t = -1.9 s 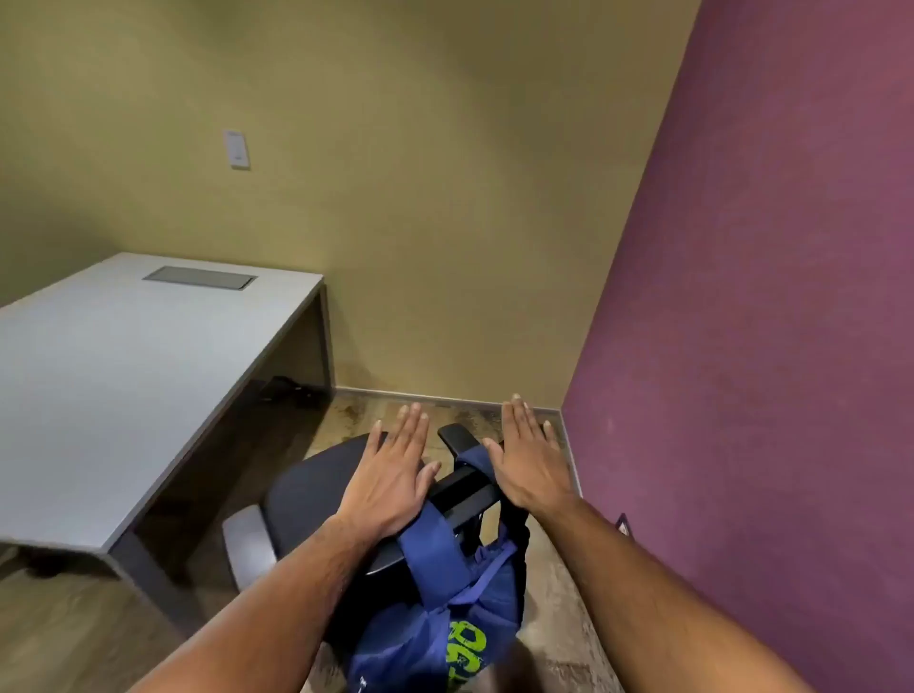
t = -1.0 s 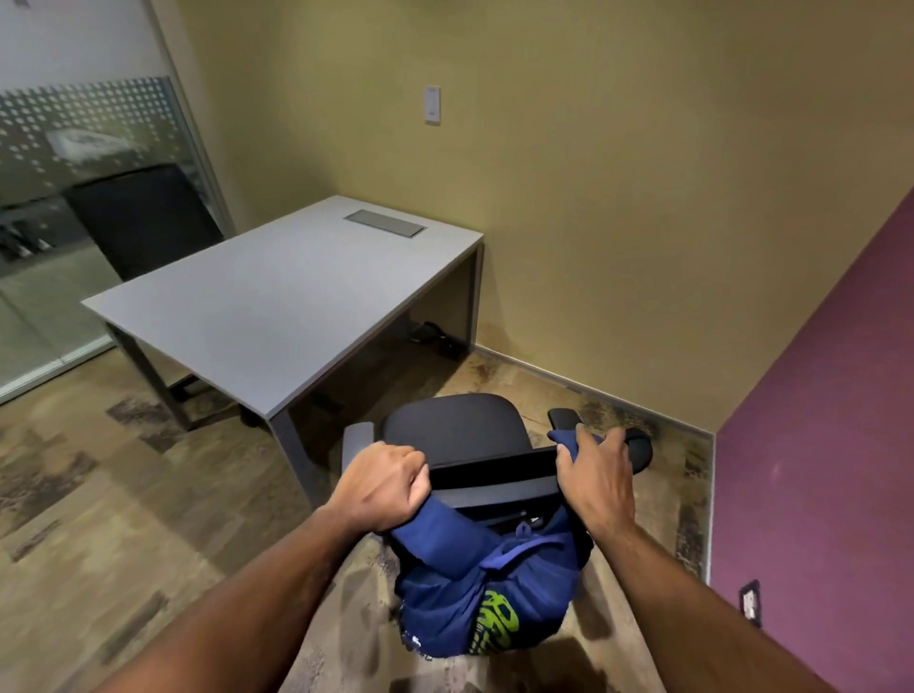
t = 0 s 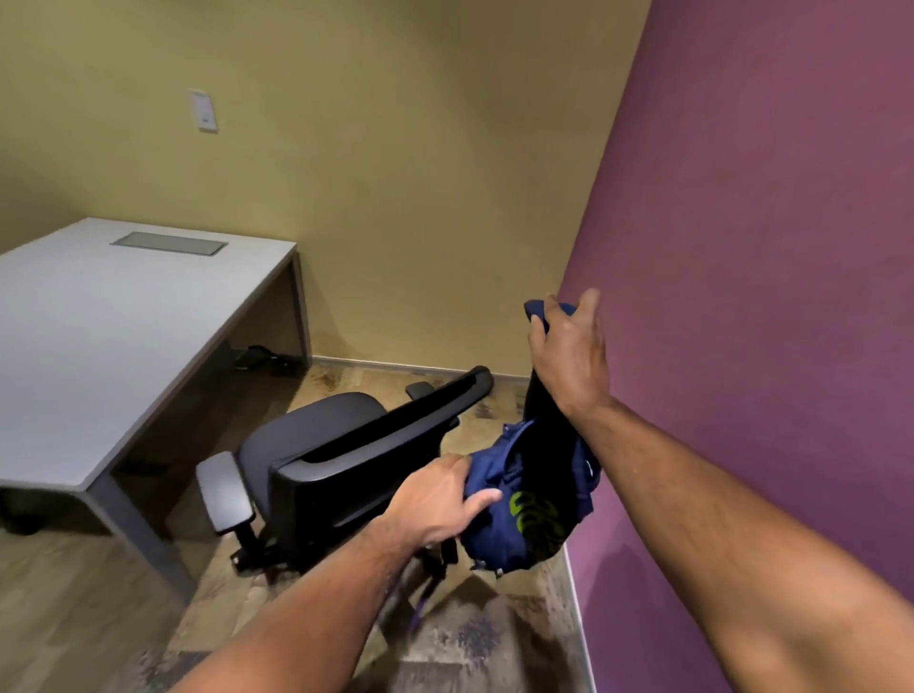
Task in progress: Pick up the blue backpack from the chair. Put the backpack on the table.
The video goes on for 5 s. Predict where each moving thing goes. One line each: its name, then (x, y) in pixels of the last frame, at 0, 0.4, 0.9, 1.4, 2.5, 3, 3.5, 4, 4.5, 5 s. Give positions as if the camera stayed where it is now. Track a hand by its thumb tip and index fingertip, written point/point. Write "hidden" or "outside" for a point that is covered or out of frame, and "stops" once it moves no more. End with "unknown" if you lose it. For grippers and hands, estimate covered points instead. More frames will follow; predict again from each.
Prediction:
blue backpack with green lettering: (528, 493) (548, 562) (497, 595) (522, 538) (560, 353) (513, 307) (469, 279) (423, 259) (360, 236) (296, 187)
left hand: (498, 487)/(469, 473) (501, 472)/(503, 464) (518, 487)/(509, 483) (518, 439)/(517, 437) (533, 291)/(538, 289) (489, 251)/(493, 246) (447, 225)/(450, 223) (405, 204)/(406, 204) (331, 172)/(330, 171) (262, 115)/(260, 114)
right hand: (541, 321)/(555, 301) (609, 333)/(619, 334) (572, 551)/(573, 524) (601, 467)/(587, 470) (600, 293)/(588, 291) (541, 247)/(532, 247) (488, 220)/(479, 221) (431, 196)/(425, 197) (360, 166)/(353, 166) (304, 110)/(296, 108)

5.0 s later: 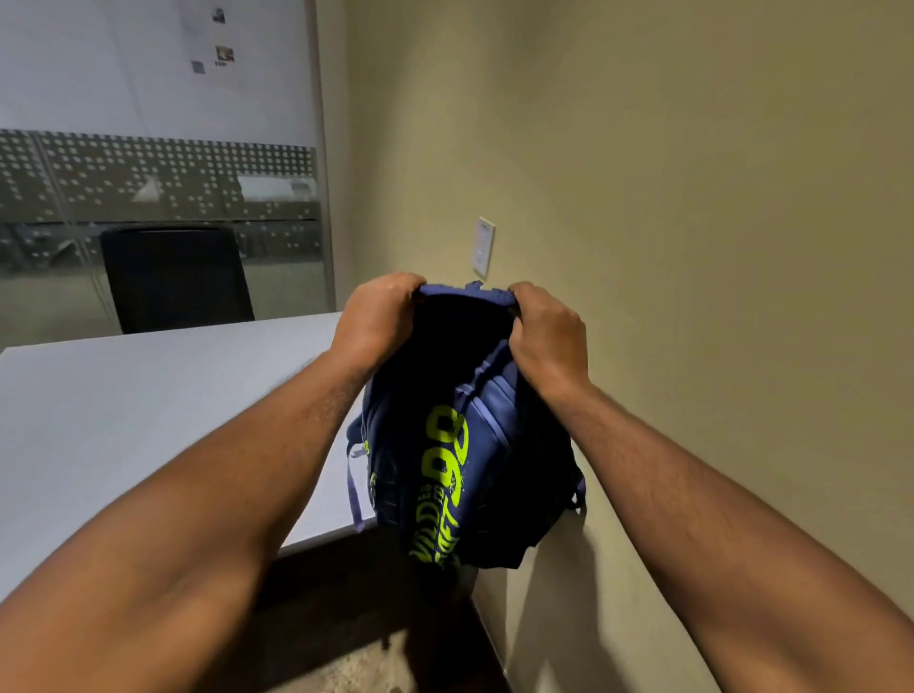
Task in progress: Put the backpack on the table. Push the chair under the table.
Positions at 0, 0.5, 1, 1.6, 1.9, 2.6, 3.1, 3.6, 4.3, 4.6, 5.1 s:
blue backpack with green lettering: (466, 432) (439, 382) (447, 368) (443, 378) (441, 374) (441, 355) stops
left hand: (413, 301)/(419, 296) (412, 237)/(422, 233) (439, 251)/(444, 247) (441, 293)/(451, 249) (432, 299)/(435, 265) (464, 371)/(457, 338) (516, 514)/(505, 455) outside/(497, 657) outside unknown
right hand: (530, 314)/(516, 304) (485, 245)/(485, 252) (483, 260)/(484, 260) (471, 292)/(484, 263) (471, 300)/(493, 273) (512, 382)/(543, 351) (586, 546)/(637, 490) outside outside unknown

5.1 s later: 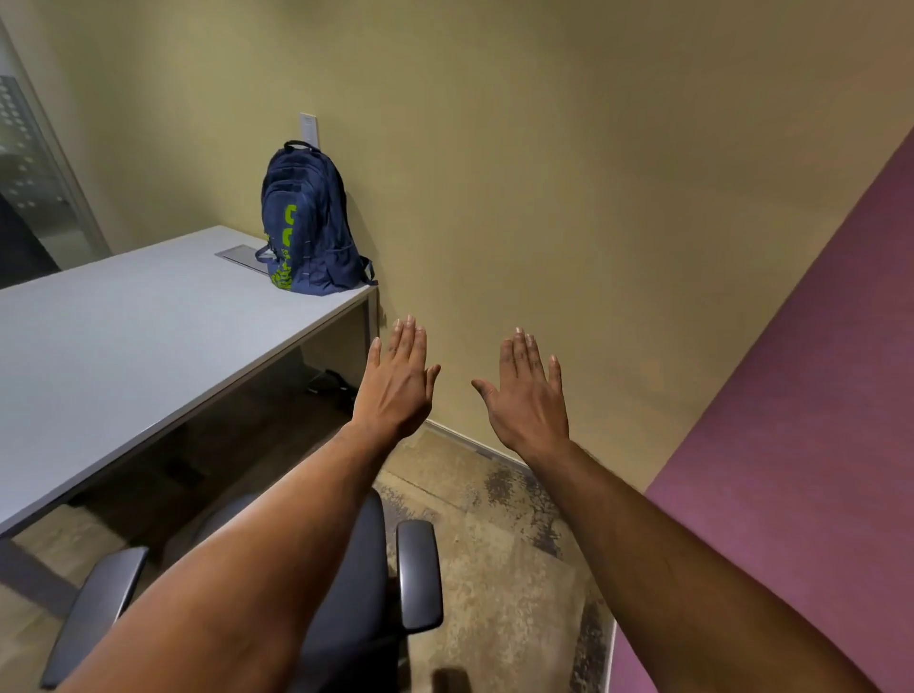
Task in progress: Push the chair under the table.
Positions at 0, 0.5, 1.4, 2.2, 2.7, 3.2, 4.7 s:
black office chair with armrests: (350, 600) (350, 600) outside outside (176, 627) (215, 521) (277, 342)
left hand: (436, 363)/(417, 325) (316, 533)/(299, 471) outside outside (115, 640)/(122, 598) (167, 518)/(163, 497) (246, 325)/(224, 328)
right hand: (480, 375)/(513, 335) (366, 534)/(419, 471) outside/(245, 690) outside/(254, 642) (239, 602)/(272, 548) (262, 487)/(279, 454) (288, 304)/(285, 301)

